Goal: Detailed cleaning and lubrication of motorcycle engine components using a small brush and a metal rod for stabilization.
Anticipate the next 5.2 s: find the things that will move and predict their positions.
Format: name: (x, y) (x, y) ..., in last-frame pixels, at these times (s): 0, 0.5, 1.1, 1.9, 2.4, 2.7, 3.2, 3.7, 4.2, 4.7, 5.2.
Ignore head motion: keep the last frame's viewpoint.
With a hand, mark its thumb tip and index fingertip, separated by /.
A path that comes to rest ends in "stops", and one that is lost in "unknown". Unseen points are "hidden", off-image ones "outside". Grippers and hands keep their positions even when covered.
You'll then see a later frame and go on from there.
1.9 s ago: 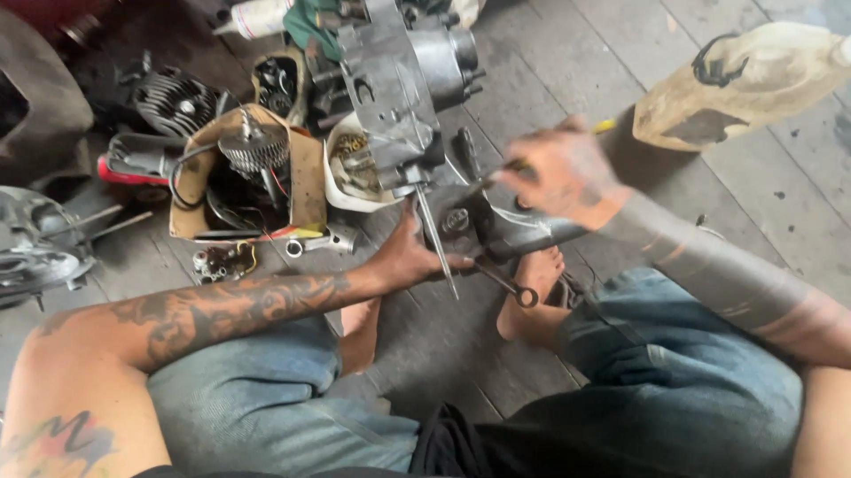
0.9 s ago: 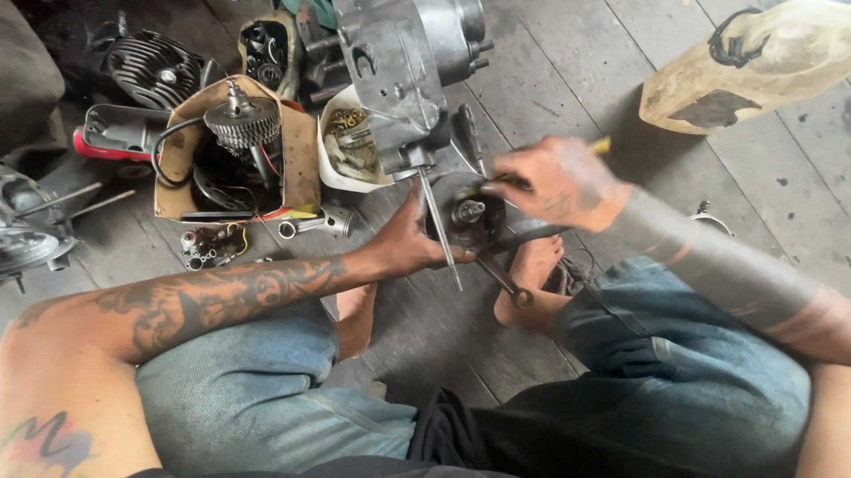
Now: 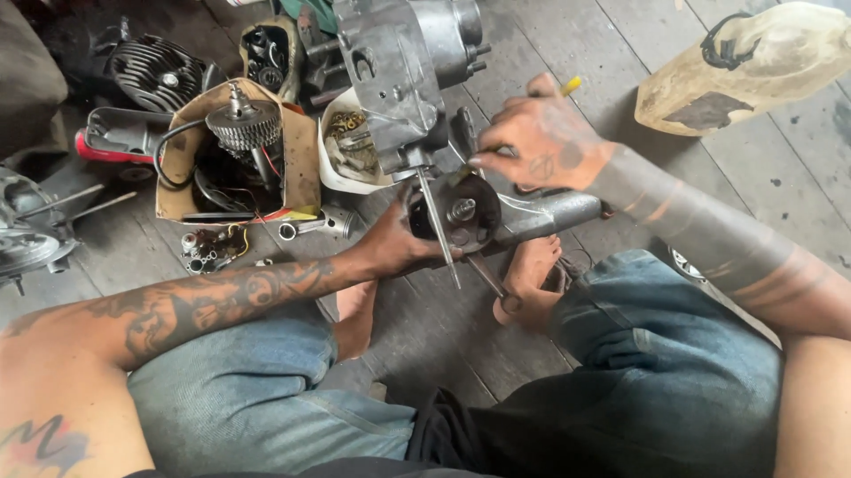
metal crankshaft with connecting rod: (461, 216) (469, 216) (468, 219) (463, 217) (457, 218) (466, 217) (518, 199) (491, 239) (481, 236) (480, 245) (482, 250)
small yellow-handled brush: (508, 137) (524, 137) (507, 161) (561, 159) (496, 190) (499, 205) (553, 160) (530, 223) (527, 225) (528, 243) (533, 230)
left hand: (456, 256)/(441, 179) (452, 247)/(448, 180) (473, 250)/(445, 179) (454, 254)/(445, 170) (438, 245)/(435, 182) (426, 246)/(434, 184) (439, 245)/(459, 163) (465, 287)/(478, 203) (476, 290)/(482, 206) (479, 277)/(489, 214) (479, 277)/(496, 234)
right hand: (472, 168)/(489, 170) (475, 166)/(498, 170) (461, 181)/(491, 174) (521, 181)/(531, 183) (453, 242)/(472, 176) (453, 234)/(478, 187) (518, 186)/(518, 165) (514, 238)/(489, 202) (510, 232)/(489, 217) (517, 231)/(494, 226) (499, 237)/(497, 227)

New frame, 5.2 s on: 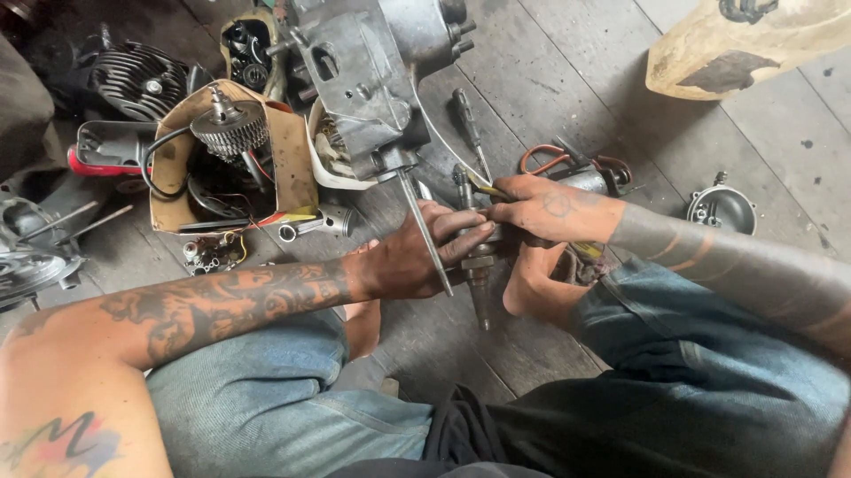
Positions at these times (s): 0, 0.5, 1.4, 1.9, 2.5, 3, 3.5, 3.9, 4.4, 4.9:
metal crankshaft with connecting rod: (479, 242) (480, 236) (482, 235) (484, 239) (487, 231) (482, 228) (478, 224) (475, 226) (474, 216) (471, 211)
small yellow-handled brush: (532, 216) (530, 189) (571, 187) (588, 171) (557, 198) (550, 193) (546, 192) (538, 190) (539, 188) (541, 170)
left hand: (477, 271)/(491, 227) (481, 272)/(490, 227) (479, 273)/(470, 198) (474, 276)/(480, 193) (471, 263)/(476, 201) (463, 274)/(465, 203) (452, 266)/(454, 192) (460, 254)/(456, 190) (465, 272)/(456, 158) (472, 264)/(460, 169)
right hand: (497, 227)/(494, 215) (495, 201)/(500, 202) (537, 223)/(543, 189) (599, 191)/(579, 174) (539, 226)/(526, 203) (521, 227)/(518, 207) (507, 220)/(529, 218) (498, 208)/(528, 214) (499, 197)/(525, 208) (500, 173)/(529, 195)

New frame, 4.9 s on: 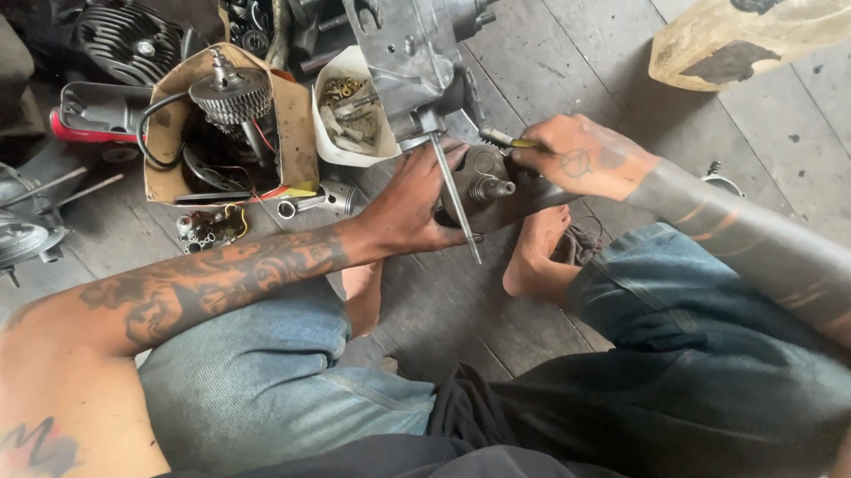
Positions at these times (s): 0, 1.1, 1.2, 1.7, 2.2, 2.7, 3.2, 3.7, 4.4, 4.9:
metal crankshaft with connecting rod: (480, 189) (480, 188) (477, 187) (475, 183) (469, 182) (472, 183) (477, 184) (472, 187) (463, 181) (464, 177)
small yellow-handled brush: (552, 150) (591, 135) (559, 164) (548, 166) (569, 148) (557, 140) (579, 123) (566, 129) (523, 159) (520, 153)
left hand: (478, 242)/(470, 146) (466, 235)/(478, 128) (467, 237)/(478, 132) (466, 231)/(475, 130) (443, 233)/(466, 128) (459, 235)/(467, 124) (444, 226)/(471, 137) (450, 232)/(467, 141) (451, 229)/(462, 140) (446, 222)/(457, 124)
right hand: (510, 151)/(537, 175) (573, 157)/(562, 152) (548, 179)/(537, 175) (523, 197)/(532, 183) (529, 182)/(538, 172) (522, 178)/(529, 170) (539, 163)/(552, 151) (528, 173)/(531, 155) (518, 180)/(517, 164) (518, 174)/(506, 154)

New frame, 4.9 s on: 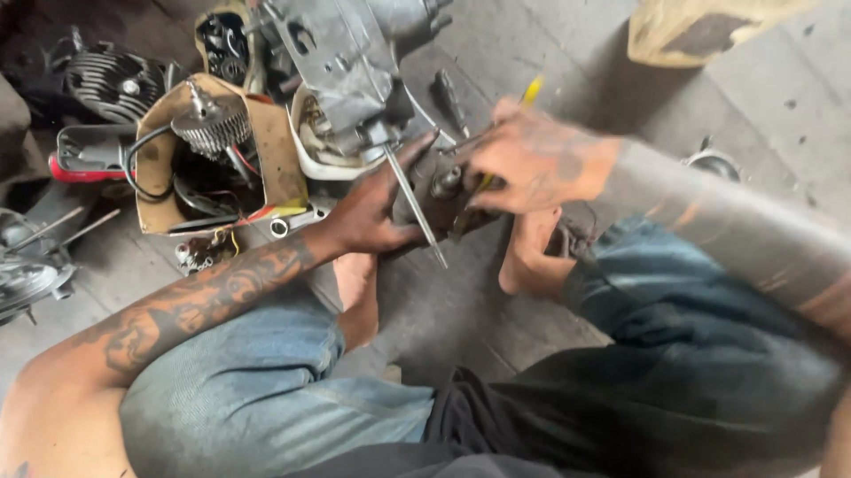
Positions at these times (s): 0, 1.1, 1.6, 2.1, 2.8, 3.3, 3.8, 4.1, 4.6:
small yellow-handled brush: (496, 158) (511, 130) (513, 149) (513, 157) (513, 158) (510, 138) (496, 117) (500, 93) (512, 100)
left hand: (430, 233)/(428, 137) (426, 239)/(433, 160) stops
right hand: (496, 179)/(483, 160) (496, 173)/(495, 163) (500, 182)/(503, 171) (489, 190)/(499, 184) (499, 178)/(503, 167) (497, 167)/(500, 154) (483, 159)/(485, 153) (481, 144)/(486, 137) (493, 155)/(499, 147)

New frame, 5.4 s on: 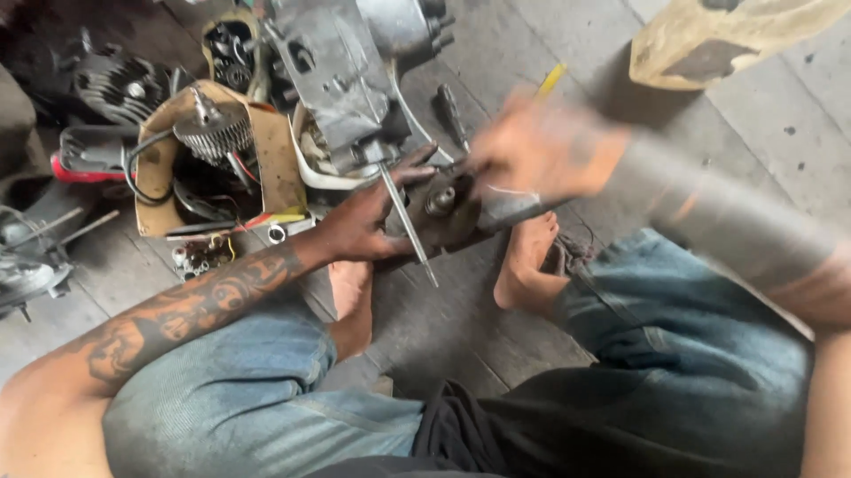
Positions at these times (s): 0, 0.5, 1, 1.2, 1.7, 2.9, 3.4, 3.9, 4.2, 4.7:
small yellow-handled brush: (512, 137) (521, 121) (520, 110) (510, 120) (494, 159) (631, 76) (612, 85) (536, 182) (517, 157) (522, 126)
right hand: (481, 189)/(489, 171) (494, 169)/(503, 161) (489, 156)/(499, 148) (483, 174)/(483, 168) (481, 195)/(488, 178) (643, 113)/(622, 67) (646, 93)/(628, 51) (545, 178)/(559, 163) (515, 180)/(535, 147) (512, 152)/(536, 130)

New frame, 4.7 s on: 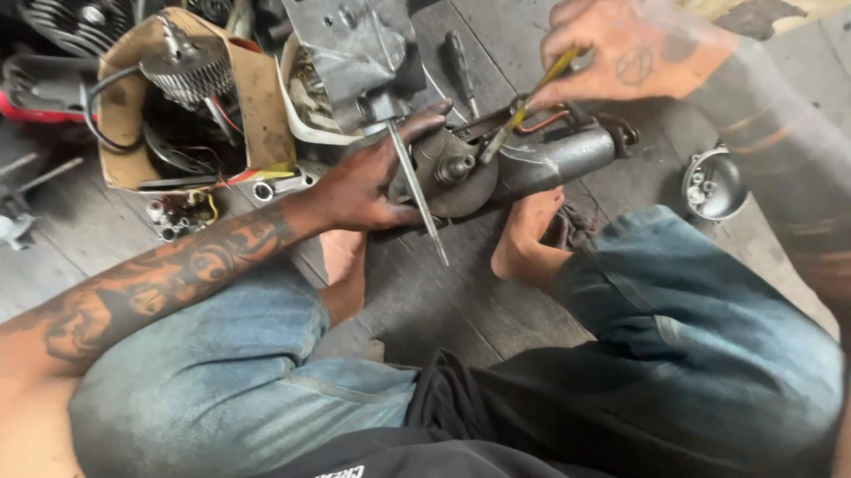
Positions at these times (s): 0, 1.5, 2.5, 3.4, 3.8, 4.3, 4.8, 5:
small yellow-handled brush: (543, 88) (523, 108) (499, 154) (537, 114) (521, 146) (522, 158) (521, 148) (535, 112)
right hand: (528, 118)/(557, 93) (513, 137)/(533, 113) (498, 163)/(524, 120) (530, 139)/(563, 115) (523, 161)/(543, 122) (525, 173)/(539, 132) (524, 156)/(548, 120) (526, 140)/(558, 107)

